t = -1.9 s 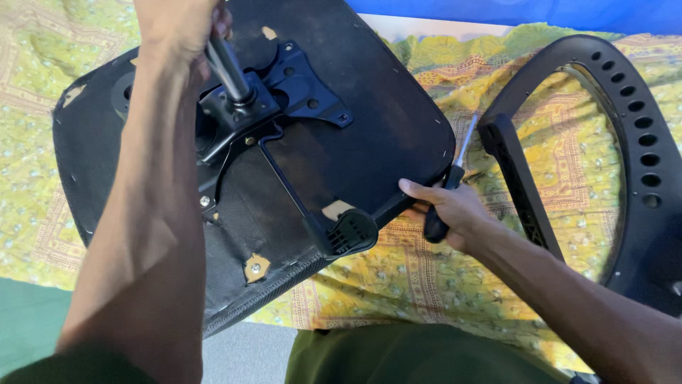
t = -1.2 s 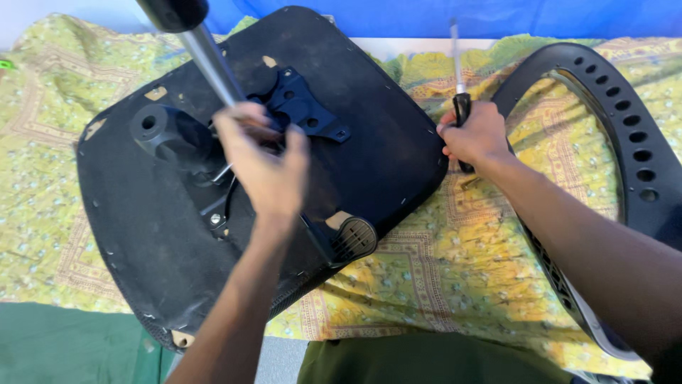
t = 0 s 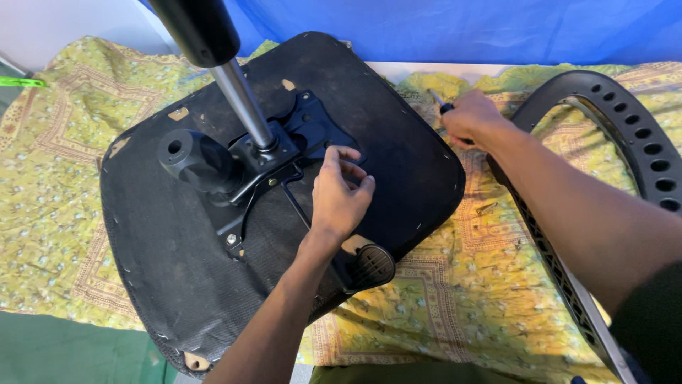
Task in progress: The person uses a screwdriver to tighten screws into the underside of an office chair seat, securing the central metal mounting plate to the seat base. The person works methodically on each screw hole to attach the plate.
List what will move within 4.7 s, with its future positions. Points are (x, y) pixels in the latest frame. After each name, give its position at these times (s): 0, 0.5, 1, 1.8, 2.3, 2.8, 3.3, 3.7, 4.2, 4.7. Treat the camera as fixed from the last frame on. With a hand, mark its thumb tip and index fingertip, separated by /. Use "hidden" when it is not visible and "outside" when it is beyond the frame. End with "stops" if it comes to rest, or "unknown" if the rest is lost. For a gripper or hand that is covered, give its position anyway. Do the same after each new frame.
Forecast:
black office chair seat with mounting plate and gas lift: (275, 197) (275, 197) (275, 197) (275, 197) (263, 206) (275, 198) stops
black-handled screwdriver: (445, 109) (476, 92) (502, 226) (487, 208) (469, 171) (431, 176) (462, 149) (457, 145) (364, 132) (290, 162)
long silver screw: hidden hidden hidden hidden hidden (399, 206) (422, 175) (422, 178) (357, 158) (427, 181)
left hand: (370, 179)/(354, 156) (382, 193)/(377, 178) (395, 195)/(388, 220) (355, 243)/(325, 220) (359, 267)/(349, 259) (337, 250)/(311, 261) (397, 256)/(383, 258) (313, 147)/(311, 151) (199, 141)/(208, 150) (151, 139)/(166, 154)
right hand: (453, 127)/(453, 134) (463, 105)/(467, 106) (487, 241)/(498, 242) (487, 231)/(492, 221) (434, 206)/(435, 191) (400, 207)/(403, 196) (425, 171)/(430, 163) (428, 169)/(432, 162) (346, 166)/(353, 161) (264, 190)/(278, 190)

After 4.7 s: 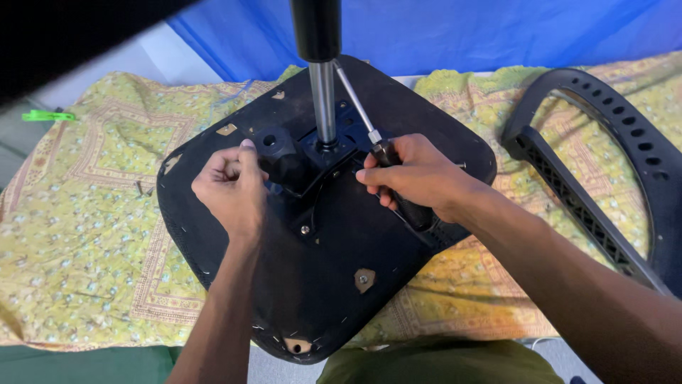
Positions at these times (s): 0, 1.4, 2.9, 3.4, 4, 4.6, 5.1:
black-handled screwdriver: (382, 147) (201, 196) (267, 184) (356, 213) (467, 163) (514, 95) (422, 148)
short silver screw: hidden hidden hidden hidden (408, 179) (417, 177) (421, 187)
long dark screw: (139, 188) (133, 192) (125, 206) stops
left hand: (246, 141)/(255, 155) (129, 191)/(124, 180) (250, 182)/(251, 189) (344, 195)/(352, 195) (419, 181)/(413, 179) (423, 182)/(418, 177) (423, 191)/(417, 173)
right hand: (360, 174)/(368, 174) (185, 226)/(198, 221) (256, 214)/(283, 167) (363, 241)/(341, 194) (470, 189)/(458, 159) (491, 92)/(498, 88) (412, 163)/(421, 154)

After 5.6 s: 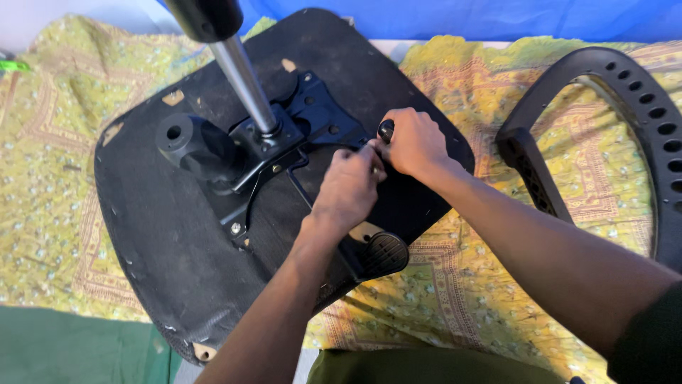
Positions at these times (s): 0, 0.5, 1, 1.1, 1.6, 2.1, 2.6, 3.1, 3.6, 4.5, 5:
black-handled screwdriver: (386, 131) (435, 106) (422, 83) (420, 81) (396, 47) (385, 48) (379, 49) (374, 51) (362, 53) stops
short silver screw: (368, 151) (363, 125) (366, 131) stops
left hand: (377, 172)/(375, 149) (363, 130)/(362, 117) (361, 131)/(363, 121) (365, 130)/(365, 122) (363, 135)/(365, 122) (365, 137)/(363, 124) (366, 138)/(364, 125) (365, 137)/(365, 125) (369, 131)/(367, 124) (366, 110)/(358, 111) (360, 110)/(362, 111)
right hand: (372, 144)/(385, 137) (413, 63)/(420, 46) (410, 27)/(433, 4) (409, 26)/(433, 4) (388, 19)/outside (369, 14)/outside (361, 22)/outside (354, 38)/outside (345, 48)/outside (356, 53)/outside (358, 63)/(347, 6)

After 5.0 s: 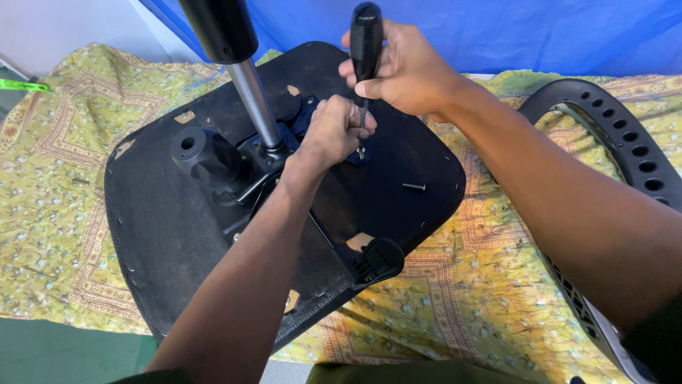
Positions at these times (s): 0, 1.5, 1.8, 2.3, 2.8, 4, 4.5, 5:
left hand: (359, 133)/(361, 134) (365, 137)/(374, 134) (359, 137)/(369, 126) (368, 132)/(373, 116) (374, 104)/(370, 88) (381, 85)/(368, 76) (372, 81)/(374, 79) (381, 83)/(379, 93)
right hand: (358, 90)/(348, 43) (350, 89)/(336, 47) (337, 90)/(355, 45) (347, 87)/(346, 44) (349, 77)/(344, 23) (324, 65)/(344, 12) (341, 72)/(346, 17) (346, 72)/(337, 31)

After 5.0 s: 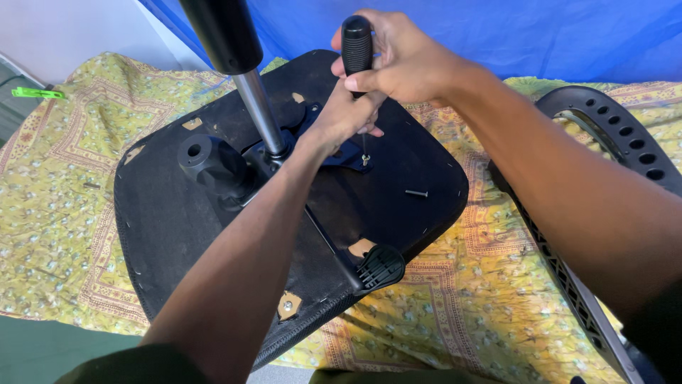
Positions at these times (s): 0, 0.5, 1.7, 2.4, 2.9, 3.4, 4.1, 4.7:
left hand: (379, 92)/(377, 102) (376, 96)/(377, 96) (370, 96)/(370, 104) (378, 96)/(377, 108) (381, 98)/(376, 108) (370, 167)/(368, 151) stops
right hand: (344, 84)/(335, 44) (341, 85)/(362, 34) (338, 82)/(346, 34) (347, 86)/(359, 36) (351, 86)/(341, 39) (343, 93)/(364, 39) (347, 86)/(351, 37) (348, 82)/(376, 59)

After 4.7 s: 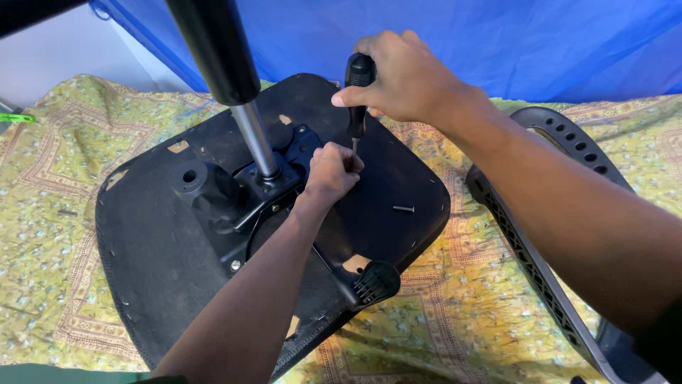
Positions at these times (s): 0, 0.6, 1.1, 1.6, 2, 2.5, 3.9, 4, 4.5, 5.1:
black-handled screwdriver: (357, 112) (345, 111) (357, 123) (350, 115) (345, 112) (355, 110) (388, 232) (388, 232) (389, 228) (393, 232)
left hand: (357, 178)/(359, 167) (355, 180)/(356, 171) (354, 181)/(354, 177) (356, 180)/(359, 172) (346, 179)/(351, 168) (333, 165)/(339, 155) (373, 202)/(372, 219) (374, 201)/(373, 220) (362, 200)/(355, 211) (382, 237)/(353, 207)
right hand: (341, 101)/(366, 80) (333, 97)/(352, 71) (363, 120)/(346, 93) (330, 98)/(356, 82) (348, 101)/(343, 74) (362, 84)/(378, 69) (388, 252)/(388, 237) (390, 254)/(393, 243) (391, 247)/(388, 248) (393, 253)/(391, 251)

